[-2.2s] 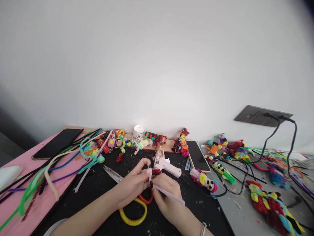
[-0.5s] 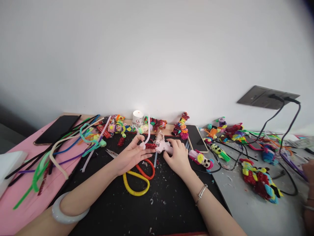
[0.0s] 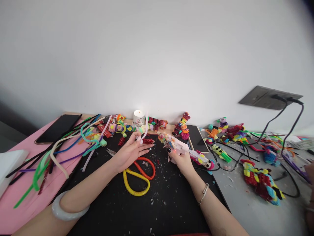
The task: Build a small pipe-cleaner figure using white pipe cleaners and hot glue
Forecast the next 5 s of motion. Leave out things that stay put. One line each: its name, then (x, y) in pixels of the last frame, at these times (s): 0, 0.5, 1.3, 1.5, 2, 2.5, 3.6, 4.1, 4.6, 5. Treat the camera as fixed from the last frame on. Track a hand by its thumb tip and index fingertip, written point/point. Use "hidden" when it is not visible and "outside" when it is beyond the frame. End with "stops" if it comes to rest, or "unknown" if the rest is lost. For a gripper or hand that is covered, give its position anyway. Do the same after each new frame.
pale pink hot glue gun: (174, 144) (168, 150) (168, 150) (167, 150) (166, 151) (166, 151) (165, 152) (163, 153) (167, 152) (166, 152)
right hand: (168, 149)/(166, 142) (162, 156)/(160, 149) (162, 156)/(160, 151) (162, 156)/(159, 150) (160, 158)/(156, 149) (160, 157)/(157, 150) (160, 158)/(157, 156) (160, 160)/(158, 160) (161, 158)/(158, 156) (161, 158)/(157, 156)

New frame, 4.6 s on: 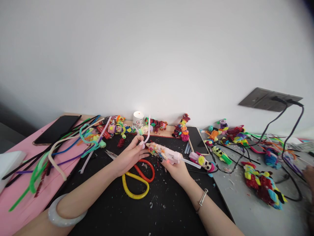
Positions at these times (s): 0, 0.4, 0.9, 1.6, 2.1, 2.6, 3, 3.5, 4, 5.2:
red tinsel figure with white pipe cleaner: (143, 144) (143, 144) (142, 142) (145, 147) (152, 156) (154, 161) (150, 153) (146, 148) (147, 149) (153, 157)
pale pink hot glue gun: (167, 153) (166, 154) (160, 159) (160, 150) stops
left hand: (145, 143)/(143, 143) (144, 142)/(143, 142) (143, 140)/(142, 139) (146, 146)/(144, 147) (151, 155)/(151, 156) (154, 161)/(153, 162) (150, 150)/(148, 151) (147, 145)/(146, 140) (147, 145)/(146, 140) (154, 160)/(154, 154)
right hand: (161, 160)/(157, 158) (160, 160)/(156, 158) (157, 164)/(159, 166) (168, 155)/(165, 144) (163, 156)/(164, 160) (168, 155)/(169, 151) (165, 155)/(166, 160) (158, 166)/(151, 163) (152, 168)/(142, 161) (162, 156)/(162, 158)

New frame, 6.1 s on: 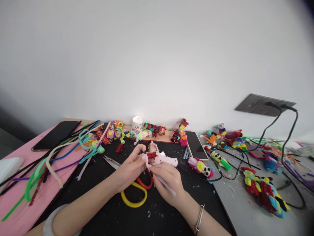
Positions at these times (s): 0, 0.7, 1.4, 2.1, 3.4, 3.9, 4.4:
red tinsel figure with white pipe cleaner: (147, 157) (150, 160) (151, 166) (151, 163) (150, 160) (146, 155) (145, 155)
left hand: (146, 156)/(144, 153) (151, 162)/(149, 158) (154, 170)/(156, 152) (150, 166)/(149, 163) (151, 162)/(144, 159) (146, 153)/(143, 151) (146, 153)/(142, 151)
right hand: (155, 175)/(148, 170) (154, 174)/(146, 171) (161, 161)/(159, 162) (161, 160)/(159, 162) (163, 160)/(160, 162) (157, 169)/(153, 169) (152, 176)/(143, 169)

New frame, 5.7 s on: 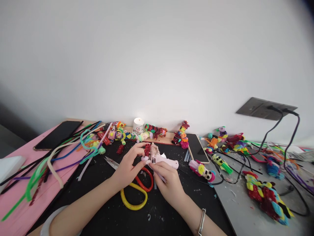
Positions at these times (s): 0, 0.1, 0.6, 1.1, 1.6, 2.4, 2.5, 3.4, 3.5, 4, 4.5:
red tinsel figure with white pipe cleaner: (146, 158) (145, 156) (145, 155) (145, 156) (145, 155) (145, 156) (145, 156) (145, 155) (148, 159) (152, 164) (151, 165)
left hand: (146, 160)/(145, 158) (145, 158)/(143, 157) (147, 155)/(140, 153) (147, 155)/(141, 153) (147, 155)/(141, 153) (146, 156)/(141, 154) (147, 156)/(141, 154) (146, 153)/(141, 152) (149, 159)/(144, 157) (153, 168)/(147, 165) (153, 169)/(148, 163)
right hand: (155, 171)/(146, 164) (155, 172)/(146, 165) (155, 172)/(147, 166) (155, 172)/(148, 171) (155, 172)/(149, 171) (155, 172)/(149, 172) (155, 172)/(149, 172) (158, 169)/(158, 161) (156, 170)/(157, 161) (157, 168)/(156, 168) (156, 167)/(156, 169)

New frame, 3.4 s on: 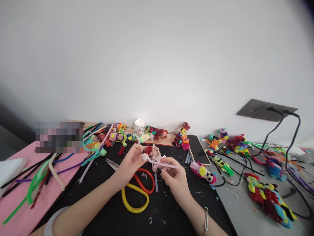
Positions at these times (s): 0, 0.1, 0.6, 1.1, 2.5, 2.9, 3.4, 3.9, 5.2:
red tinsel figure with white pipe cleaner: (147, 157) (149, 161) (153, 166) (153, 167) (153, 167) (152, 167) (155, 175) (147, 154) (144, 152)
pale pink hot glue gun: (158, 159) (158, 159) (158, 159) (158, 159) (158, 159) (158, 159) (158, 159) (160, 161) (167, 161)
left hand: (147, 155)/(142, 154) (151, 161)/(145, 160) (154, 170)/(148, 167) (155, 172)/(150, 165) (154, 171)/(151, 167) (153, 168)/(150, 166) (155, 178)/(155, 177) (147, 153)/(144, 153) (144, 151)/(142, 151)
right hand: (159, 171)/(160, 163) (157, 173)/(158, 164) (158, 170)/(157, 170) (158, 169)/(157, 171) (157, 170)/(157, 173) (157, 169)/(157, 176) (166, 164)/(167, 177) (170, 166)/(166, 156) (161, 167)/(158, 155)

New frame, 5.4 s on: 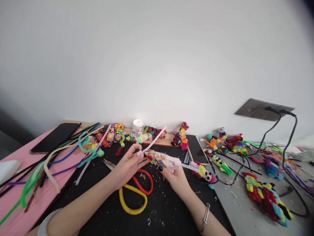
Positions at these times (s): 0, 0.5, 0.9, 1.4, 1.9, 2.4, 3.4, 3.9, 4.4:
red tinsel figure with white pipe cleaner: (142, 153) (142, 153) (141, 151) (140, 152) (138, 148) (149, 165) (144, 155) (145, 157) (148, 162)
left hand: (143, 152)/(140, 152) (143, 151)/(140, 151) (141, 151)/(139, 150) (141, 150)/(139, 149) (137, 147)/(136, 146) (149, 166)/(150, 166) (144, 153)/(142, 153) (145, 154)/(143, 154) (149, 160)/(147, 155)
right hand: (159, 167)/(157, 157) (159, 167)/(157, 157) (159, 168)/(156, 158) (157, 171)/(153, 163) (165, 163)/(162, 155) (171, 167)/(168, 153) (158, 169)/(155, 169) (154, 173)/(148, 174) (150, 180)/(144, 182)

